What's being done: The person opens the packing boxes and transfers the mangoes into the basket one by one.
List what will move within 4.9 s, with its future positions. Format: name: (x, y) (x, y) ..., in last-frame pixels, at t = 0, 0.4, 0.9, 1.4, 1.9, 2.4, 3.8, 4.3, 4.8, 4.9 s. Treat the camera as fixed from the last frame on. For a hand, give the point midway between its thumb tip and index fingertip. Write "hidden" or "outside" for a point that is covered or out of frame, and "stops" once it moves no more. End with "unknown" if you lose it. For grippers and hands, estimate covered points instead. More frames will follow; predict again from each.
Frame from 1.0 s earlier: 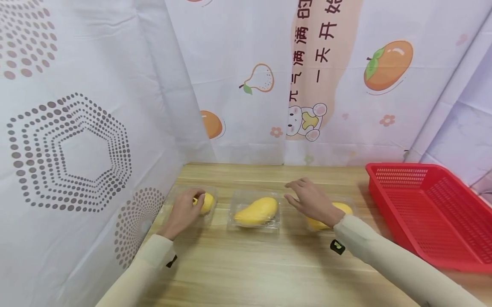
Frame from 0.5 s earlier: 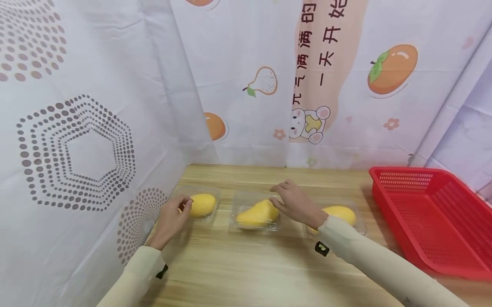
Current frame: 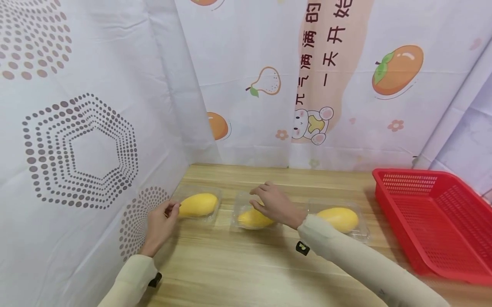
left hand: (174, 207) (167, 209) (160, 215) (157, 218) (157, 220) (157, 220) (166, 216) (165, 220) stops
right hand: (248, 200) (229, 203) (206, 207) (192, 217) (183, 222) (185, 225) (184, 224) (169, 221) stops

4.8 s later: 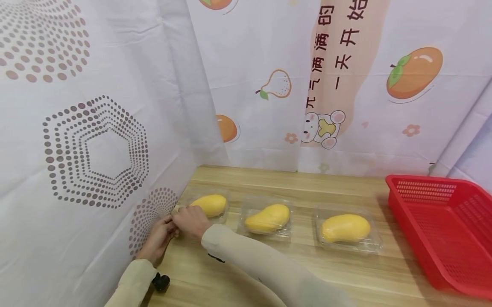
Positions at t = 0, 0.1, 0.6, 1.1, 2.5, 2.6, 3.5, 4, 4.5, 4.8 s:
right hand: (175, 221) (175, 220) (170, 229) (172, 228) (177, 217) (180, 217) (197, 217) (200, 215) (198, 208) (200, 203)

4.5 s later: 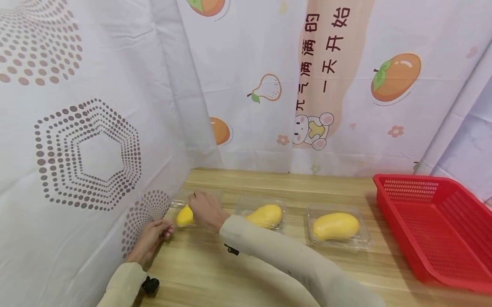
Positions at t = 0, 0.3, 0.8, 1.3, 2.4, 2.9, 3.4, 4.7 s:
right hand: (191, 209) (193, 204) (201, 193) (207, 186) (213, 175) (217, 175) (221, 189) (226, 199)

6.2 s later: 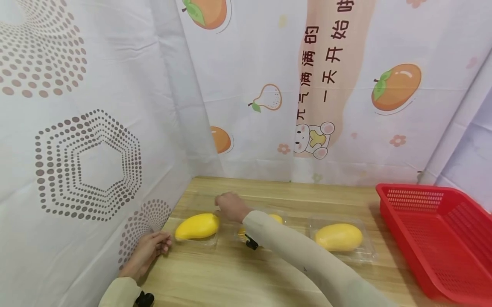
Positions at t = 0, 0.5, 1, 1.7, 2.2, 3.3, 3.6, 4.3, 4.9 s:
yellow mango: (198, 227) (198, 227) (197, 227) (196, 227) (196, 227) (196, 225) (196, 223) (200, 217) (206, 211)
right hand: (213, 212) (204, 228) (205, 229) (204, 229) (203, 230) (203, 230) (204, 226) (208, 220) (214, 216)

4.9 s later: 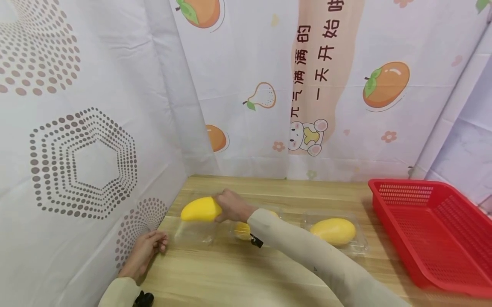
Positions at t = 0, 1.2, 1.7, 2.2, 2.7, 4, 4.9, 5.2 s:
yellow mango: (202, 209) (218, 207) (227, 202) (233, 200) (237, 198) (256, 192) (271, 189) (276, 188)
right hand: (210, 213) (226, 211) (236, 207) (242, 205) (245, 203) (263, 197) (279, 194) (285, 195)

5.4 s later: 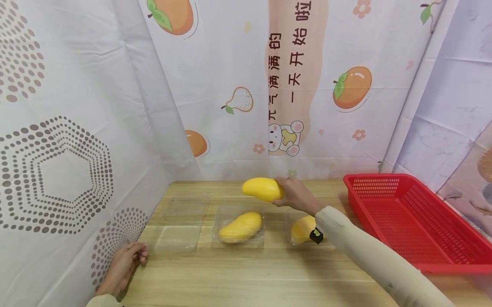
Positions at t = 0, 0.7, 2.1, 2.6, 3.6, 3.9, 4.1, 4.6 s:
yellow mango: (263, 188) (278, 188) (319, 184) (333, 183) (367, 183) (375, 184) (379, 185) (392, 188)
right hand: (271, 195) (288, 194) (330, 193) (344, 193) (378, 195) (387, 196) (392, 198) (405, 200)

